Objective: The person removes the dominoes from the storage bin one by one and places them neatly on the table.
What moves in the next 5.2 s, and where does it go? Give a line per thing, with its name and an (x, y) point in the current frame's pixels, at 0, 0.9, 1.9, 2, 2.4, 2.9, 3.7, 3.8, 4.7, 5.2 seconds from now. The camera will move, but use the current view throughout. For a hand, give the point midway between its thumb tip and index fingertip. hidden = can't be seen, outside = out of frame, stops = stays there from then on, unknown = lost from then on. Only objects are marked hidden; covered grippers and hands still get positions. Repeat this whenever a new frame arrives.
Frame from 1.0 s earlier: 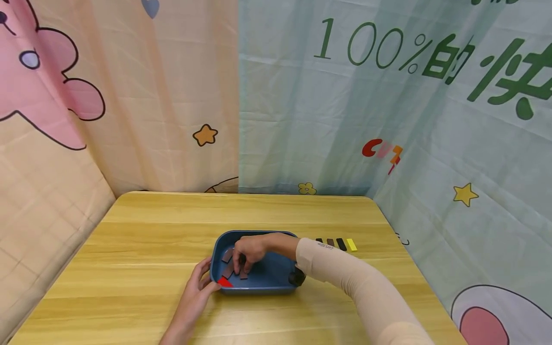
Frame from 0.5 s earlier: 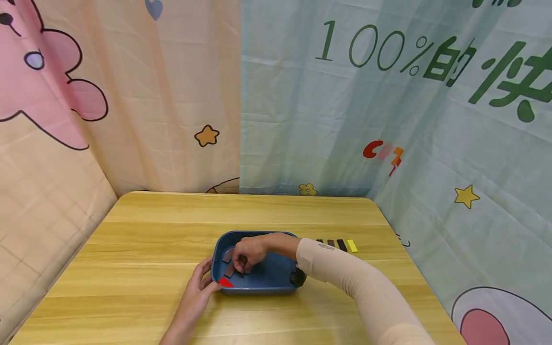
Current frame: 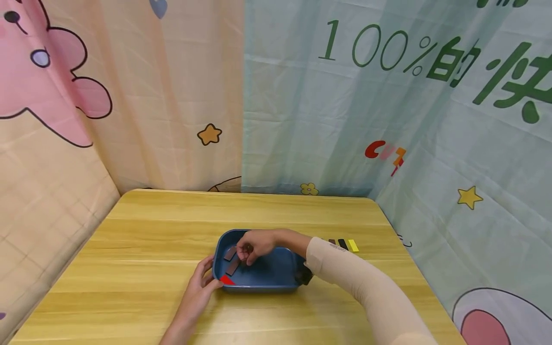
brown domino: (244, 260) (249, 245) (285, 233) (289, 233) (305, 236) (329, 248) (356, 258) (358, 257) (362, 264) (362, 265)
right hand: (242, 264) (247, 249) (281, 234) (286, 234) (303, 237) (327, 247) (355, 258) (358, 258) (361, 263) (363, 263)

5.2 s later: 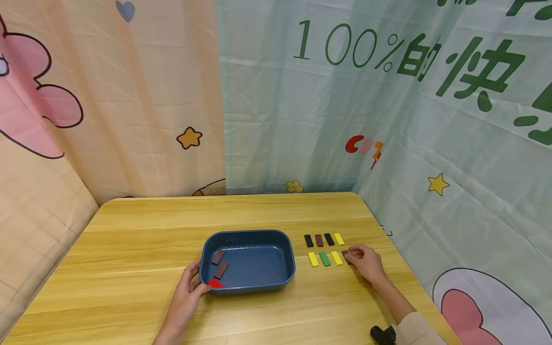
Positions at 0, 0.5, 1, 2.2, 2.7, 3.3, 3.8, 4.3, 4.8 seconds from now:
right hand: (348, 255) (346, 251) (337, 247) (307, 240) (295, 240) (279, 244) (265, 247) (253, 249) (237, 254)

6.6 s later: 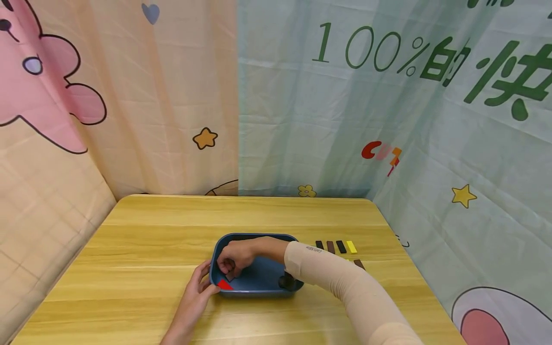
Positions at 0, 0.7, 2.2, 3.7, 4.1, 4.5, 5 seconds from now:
brown domino: (229, 275) (230, 269) (260, 245) (312, 257) (323, 275) (330, 284) (330, 289)
right hand: (228, 277) (234, 274) (258, 246) (310, 257) (321, 275) (328, 283) (329, 290)

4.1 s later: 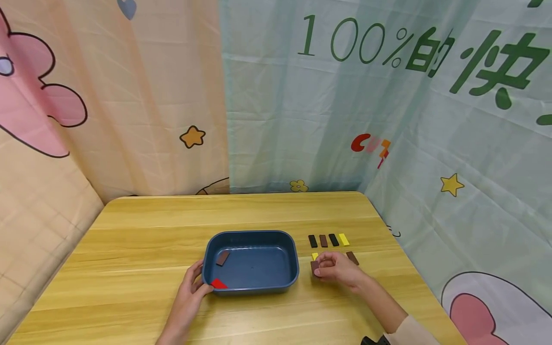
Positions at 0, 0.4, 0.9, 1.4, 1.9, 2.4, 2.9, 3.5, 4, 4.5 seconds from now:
brown domino: (316, 269) (323, 278) (323, 283) stops
right hand: (314, 270) (321, 277) (322, 284) (321, 282) (323, 274) (312, 261) (294, 253) (268, 249) (244, 248) (224, 259)

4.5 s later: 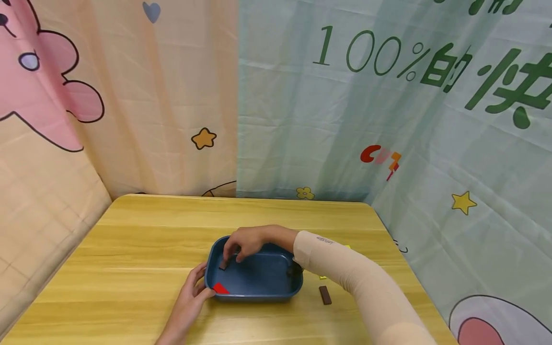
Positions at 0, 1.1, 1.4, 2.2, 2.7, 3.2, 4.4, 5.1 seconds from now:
brown domino: (224, 263) (228, 266) (231, 262) (240, 252) (252, 245) (273, 246) (324, 262) (341, 289)
left hand: (208, 276) (207, 277) (208, 277) (209, 278) (211, 278) (218, 279) stops
right hand: (228, 262) (226, 275) (228, 268) (230, 251) (244, 243) (265, 242) (319, 257) (338, 284)

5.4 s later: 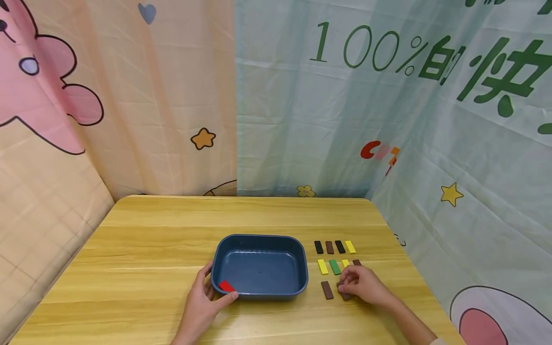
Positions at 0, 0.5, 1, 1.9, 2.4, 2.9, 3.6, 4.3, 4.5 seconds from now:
right hand: (339, 288) (340, 288) (336, 277) (295, 248) (268, 243) (241, 254) (224, 288) (231, 287) (230, 283)

